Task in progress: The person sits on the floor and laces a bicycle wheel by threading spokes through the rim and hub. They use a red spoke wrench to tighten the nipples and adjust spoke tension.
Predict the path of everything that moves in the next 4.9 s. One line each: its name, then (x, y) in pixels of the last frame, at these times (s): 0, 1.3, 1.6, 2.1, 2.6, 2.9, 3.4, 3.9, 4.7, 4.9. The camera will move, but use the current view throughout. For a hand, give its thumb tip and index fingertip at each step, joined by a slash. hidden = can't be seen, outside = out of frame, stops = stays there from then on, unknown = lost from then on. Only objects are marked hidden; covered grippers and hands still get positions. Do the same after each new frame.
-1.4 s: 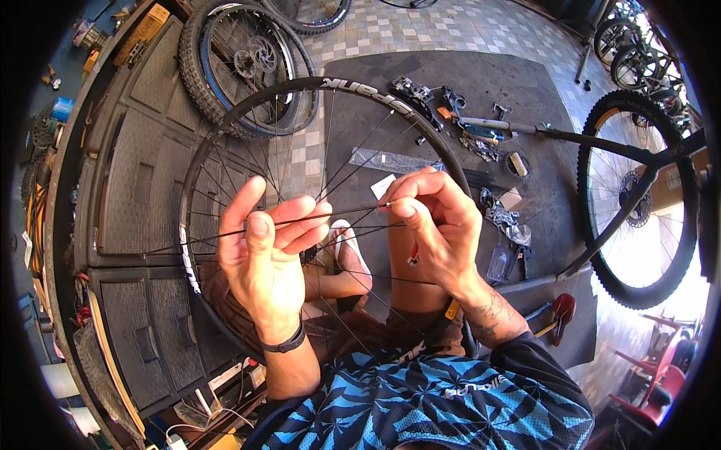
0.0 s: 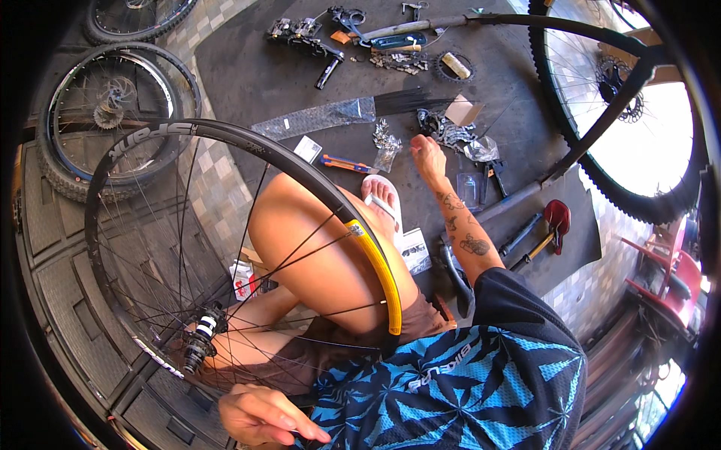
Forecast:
loose black spoke: hidden (163, 343) (156, 348) (191, 296) (191, 325) (180, 326) (211, 323) (306, 281) (562, 87) (550, 79)
red spoke wrench: hidden hidden hidden (392, 245) (357, 320) (353, 333) (349, 343) (371, 337) (454, 251) (448, 247)
silver spoke nipple: hidden (194, 302) (196, 305) (270, 222) (285, 274) (290, 285) (330, 292) hidden hidden hidden
left hand: (287, 440)/(289, 417) (153, 347)/(147, 326) (152, 350)/(145, 328) (184, 297)/(184, 271) (196, 314)/(197, 293) (190, 318)/(189, 294) (208, 317)/(213, 292) (241, 345)/(219, 305) (210, 253)/(201, 245) (213, 258)/(199, 233)
right hand: (412, 149)/(414, 143) (415, 147)/(417, 144) (405, 149)/(405, 147) (366, 178)/(372, 168) (305, 269)/(307, 272) (312, 285)/(320, 279) (328, 290)/(338, 305) (319, 298)/(315, 287) (434, 176)/(436, 169) (423, 174)/(429, 169)

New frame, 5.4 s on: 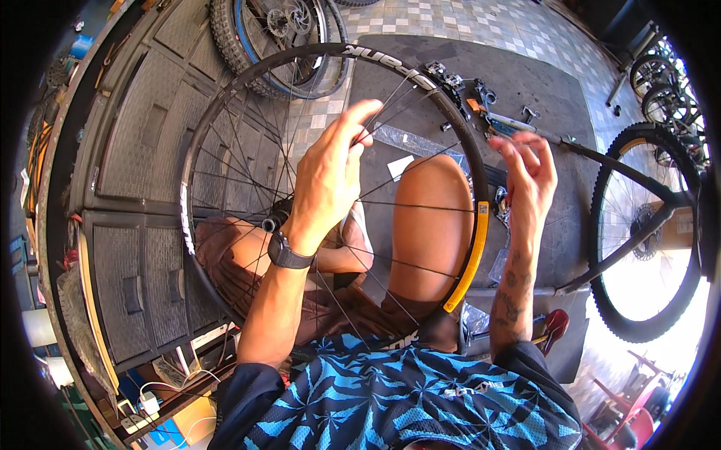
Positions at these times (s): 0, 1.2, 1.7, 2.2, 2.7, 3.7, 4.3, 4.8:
black bicycle wheel with yellow rim label: (333, 200) (335, 202) (328, 207) (331, 200) (333, 201) (345, 184) stops
loose black spoke: (560, 127) hidden hidden hidden (419, 36) hidden hidden hidden
left hand: (360, 143)/(378, 110) (362, 130)/(365, 106) (356, 117)/(366, 105) (361, 121)/(360, 100) (346, 126)/(354, 109) (343, 126)/(345, 126) (347, 121)/(346, 117) (351, 121)/(352, 120)
right hand: (509, 144)/(511, 146) (432, 47)/(434, 45) (452, 68)/(446, 50) (419, 55)/(415, 52) (398, 55)/(401, 48) (407, 168)/(408, 168) (402, 167)/(400, 166) (402, 168)/(402, 167)

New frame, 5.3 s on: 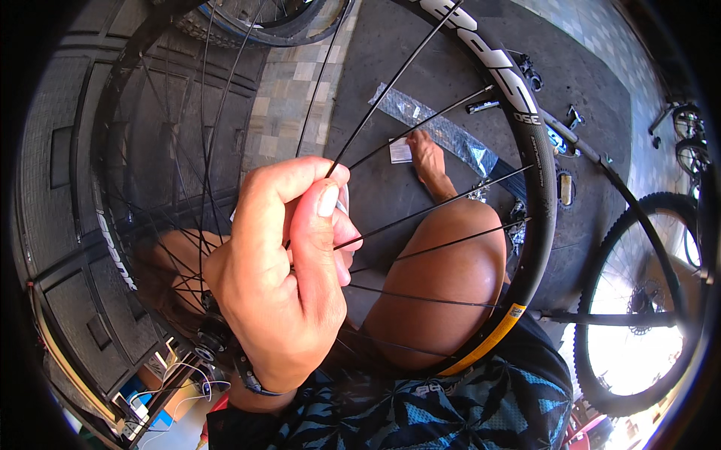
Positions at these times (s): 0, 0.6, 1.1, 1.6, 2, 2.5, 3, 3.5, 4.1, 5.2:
black bicycle wheel with yellow rim label: (324, 186) (328, 187) (315, 179) (311, 180) (314, 194) (314, 194) (314, 194) (314, 194) (314, 194) (309, 208)
loose black spoke: hidden hidden hidden hidden hidden outside (169, 368) (197, 364) hidden (677, 284)
red spoke wrench: hidden hidden hidden hidden hidden hidden (444, 446) (422, 435) hidden (563, 304)
silver spoke nipple: hidden hidden hidden hidden hidden hidden (403, 430) (427, 409) hidden (602, 219)
left hand: (322, 186)/(329, 172) (323, 186)/(332, 171) (311, 197)/(319, 178) (292, 202)/(298, 174) (392, 378)/(378, 328) outside (217, 406)/(225, 355) (245, 390)/(255, 334) (419, 424)/(443, 385) (422, 276)/(406, 245)
right hand: (410, 140)/(413, 139) (409, 141)/(411, 143) (409, 139)/(412, 142) (412, 140)/(415, 143) (537, 154)/(533, 152) outside (433, 431)/(456, 413) (430, 410)/(446, 407) (376, 402)/(377, 390) (614, 250)/(613, 221)

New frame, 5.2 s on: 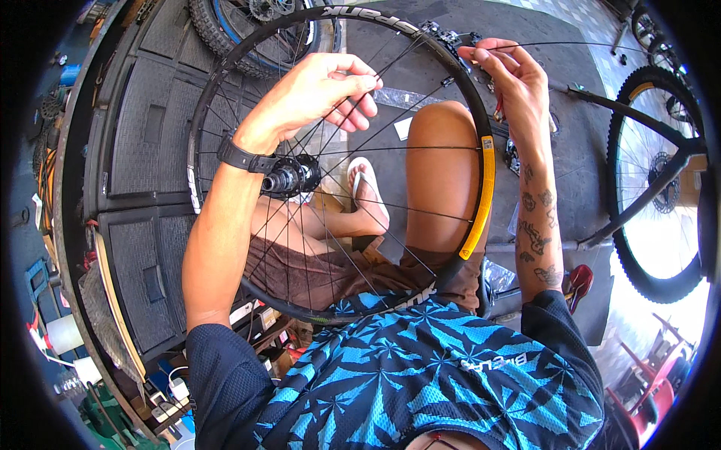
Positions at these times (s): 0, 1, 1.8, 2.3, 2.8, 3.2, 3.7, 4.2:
loose black spoke: (560, 43) (538, 29) outside outside outside outside hidden hidden
red spoke wrench: (499, 108) (486, 91) hidden hidden hidden hidden hidden hidden
left hand: (376, 81)/(376, 91) (373, 71)/(381, 79) (354, 54)/(362, 50) stops
right hand: (482, 51)/(480, 46) (465, 36)/(462, 33) (386, 12)/(386, 5) (376, 16)/(371, 18) (378, 6)/(376, 1) stops

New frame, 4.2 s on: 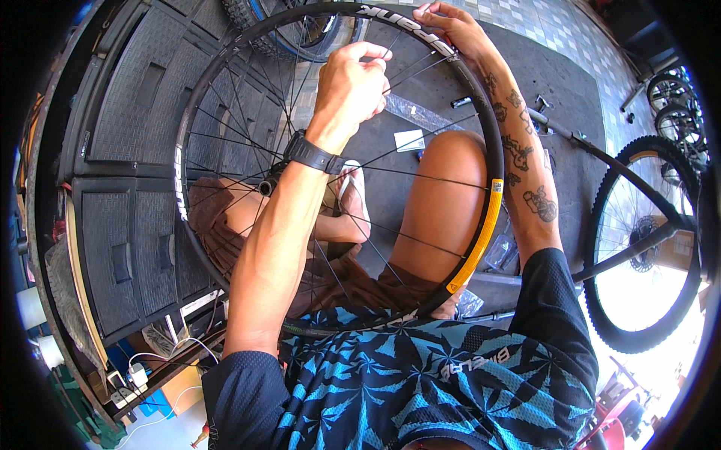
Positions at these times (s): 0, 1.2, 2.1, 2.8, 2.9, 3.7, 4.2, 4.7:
black bicycle wheel with yellow rim label: (339, 170) (340, 166) (353, 164) (363, 162) stops
loose black spoke: hidden outside outside (455, 3) (455, 4) (451, 7) stops
red spoke wrench: hidden hidden (408, 8) (418, 35) (417, 38) (416, 44) (414, 42) (410, 38)
left hand: (383, 64)/(390, 58) (454, 42)/(436, 27) outside/(407, 2) (418, 34)/(414, 33) (414, 34)/(414, 34) (418, 37)/(412, 38) (431, 51)/(413, 38) (424, 49)/(408, 31)
right hand: (419, 14)/(420, 15) (430, 18)/(420, 15) (430, 18)/(427, 13) (442, 10)/(438, 8) (442, 10)/(439, 9) (440, 12)/(442, 14) (434, 10)/(431, 9) (437, 10)/(435, 9)

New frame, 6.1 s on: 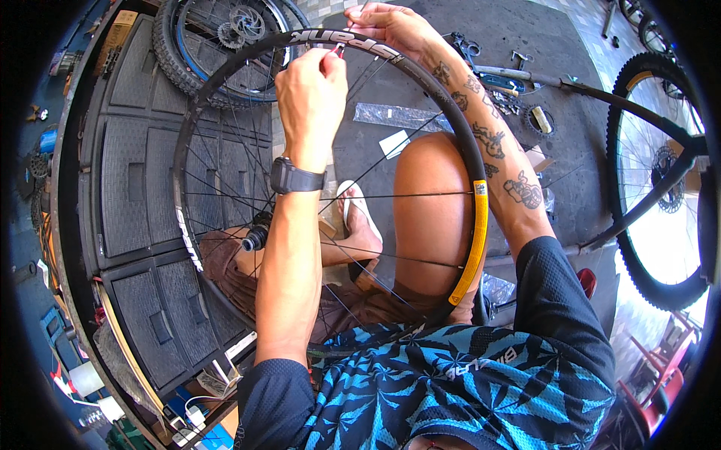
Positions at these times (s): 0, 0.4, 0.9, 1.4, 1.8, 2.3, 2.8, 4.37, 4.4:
black bicycle wheel with yellow rim label: (330, 193) (330, 194) (327, 194) (328, 196) (327, 195) (327, 194) (324, 193) (347, 193) (347, 193)
loose black spoke: (362, 9) (362, 7) (364, 6) (362, 5) (363, 3) (359, 7) (361, 3) (558, 179) (556, 178)
red spoke wrench: (336, 53) (337, 61) (332, 59) (331, 64) (333, 54) (336, 65) (332, 59) (246, 211) (251, 209)
left hand: (339, 59)/(334, 57) (344, 58)/(331, 59) (347, 58)/(330, 51) (341, 52)/(326, 58) (339, 54)/(332, 54) (328, 53)/(334, 64) (343, 51)/(333, 60) (207, 230)/(228, 222) (211, 231)/(234, 227)
right hand: (355, 16)/(350, 14) (353, 17)/(349, 17) (357, 17)/(351, 16) (354, 18)/(347, 17) (353, 16)/(346, 17) (351, 19)/(347, 19) (353, 14)/(342, 15) (491, 177)/(496, 181) (486, 175)/(491, 178)

